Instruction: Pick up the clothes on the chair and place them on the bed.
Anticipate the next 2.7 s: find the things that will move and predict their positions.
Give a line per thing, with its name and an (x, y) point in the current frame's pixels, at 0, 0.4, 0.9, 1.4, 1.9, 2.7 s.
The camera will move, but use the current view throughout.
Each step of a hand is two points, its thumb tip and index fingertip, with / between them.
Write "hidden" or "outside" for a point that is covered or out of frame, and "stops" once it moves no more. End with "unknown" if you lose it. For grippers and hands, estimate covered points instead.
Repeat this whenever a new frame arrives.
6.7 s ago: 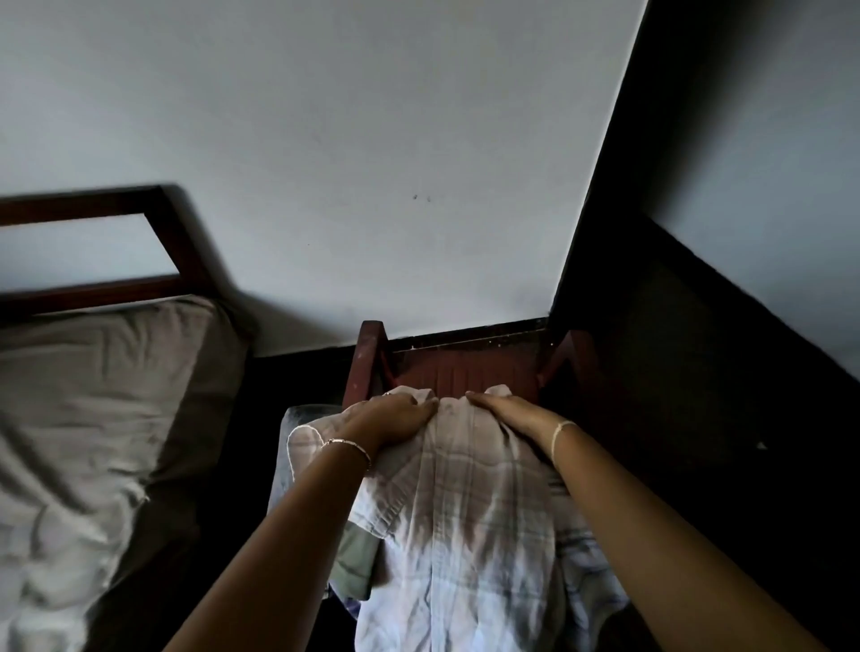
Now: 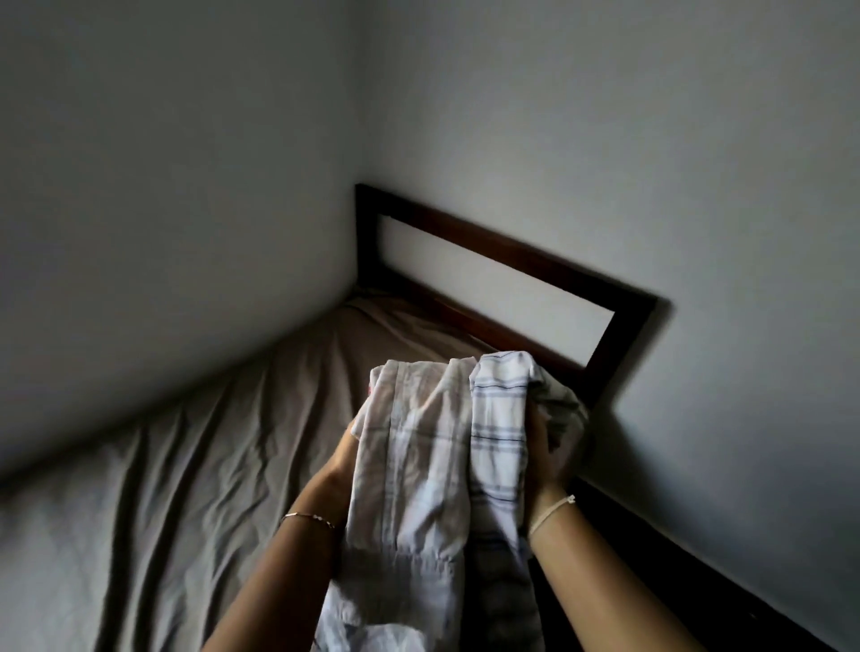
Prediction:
pale plaid and striped shirts: hidden hidden hidden (408, 434) (403, 416) (403, 416)

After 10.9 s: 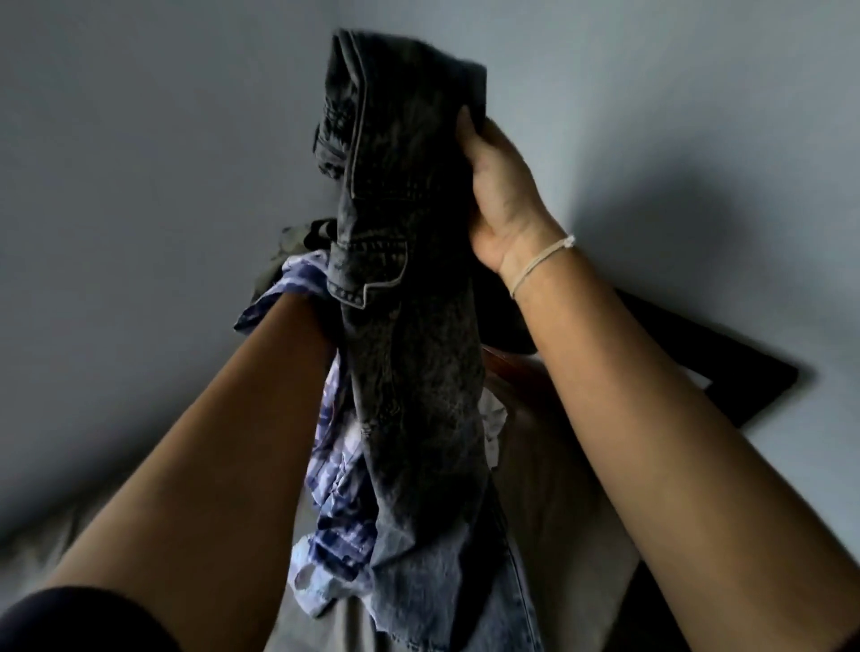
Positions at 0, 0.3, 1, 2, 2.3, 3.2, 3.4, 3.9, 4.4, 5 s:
bundle of grey jeans, blue plaid shirt and green garment: (396, 363) (413, 500) (437, 520) stops
right hand: (453, 116)/(437, 125) (437, 355)/(436, 348) (461, 507)/(446, 490) unknown

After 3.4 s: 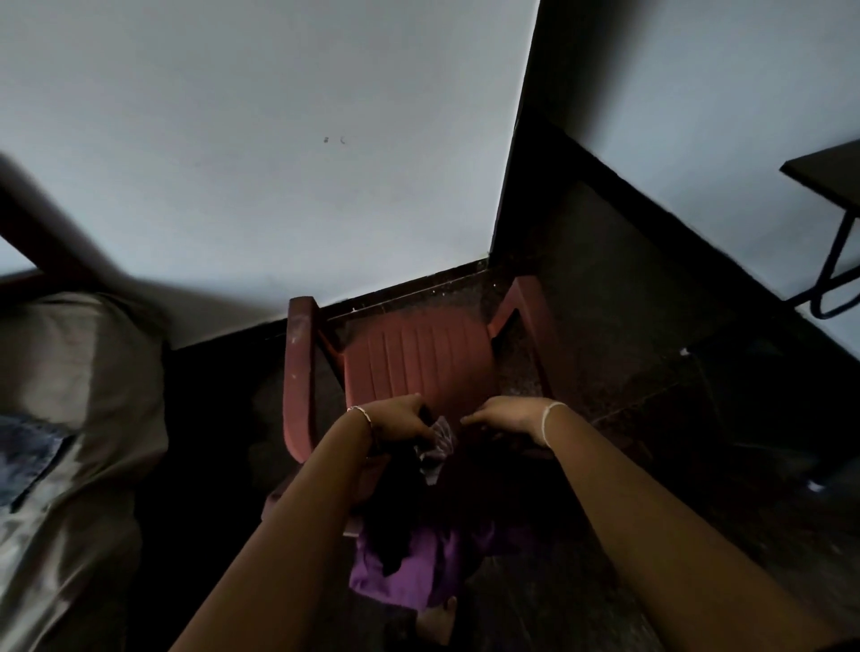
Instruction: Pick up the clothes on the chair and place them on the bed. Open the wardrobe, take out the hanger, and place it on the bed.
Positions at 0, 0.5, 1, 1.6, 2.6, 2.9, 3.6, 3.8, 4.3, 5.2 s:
purple patterned garment: (430, 511) (412, 461) outside outside outside outside outside outside outside hidden
left hand: (431, 444)/(434, 432) (401, 425)/(414, 389) outside outside outside outside outside outside outside unknown
right hand: (458, 421)/(466, 433) (446, 348)/(392, 377) (73, 384)/(37, 407) outside outside outside outside outside outside unknown

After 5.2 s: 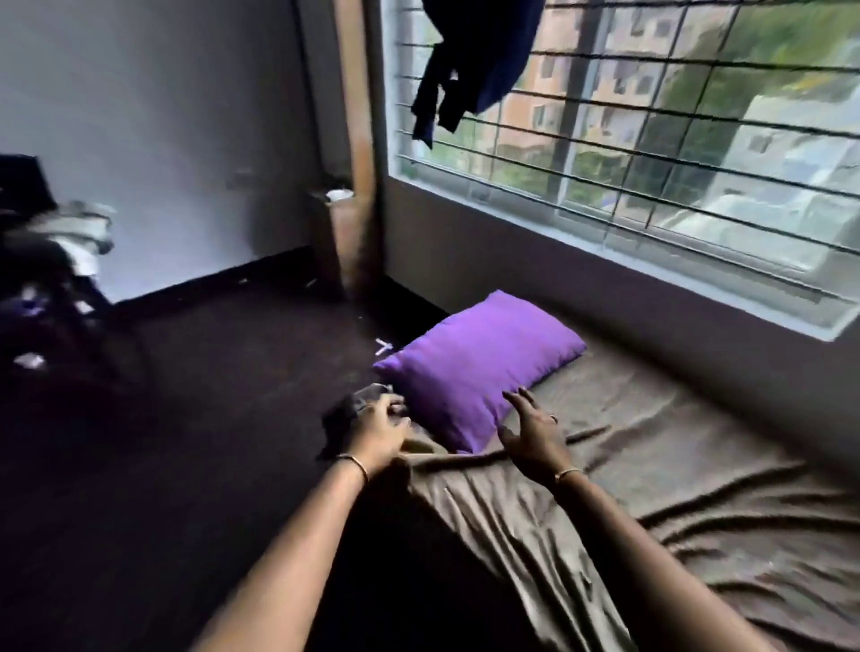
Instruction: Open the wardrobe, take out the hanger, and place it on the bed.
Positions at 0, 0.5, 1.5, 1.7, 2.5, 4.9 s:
left hand: (405, 425)/(404, 409) outside unknown
right hand: (501, 434)/(504, 395) outside unknown

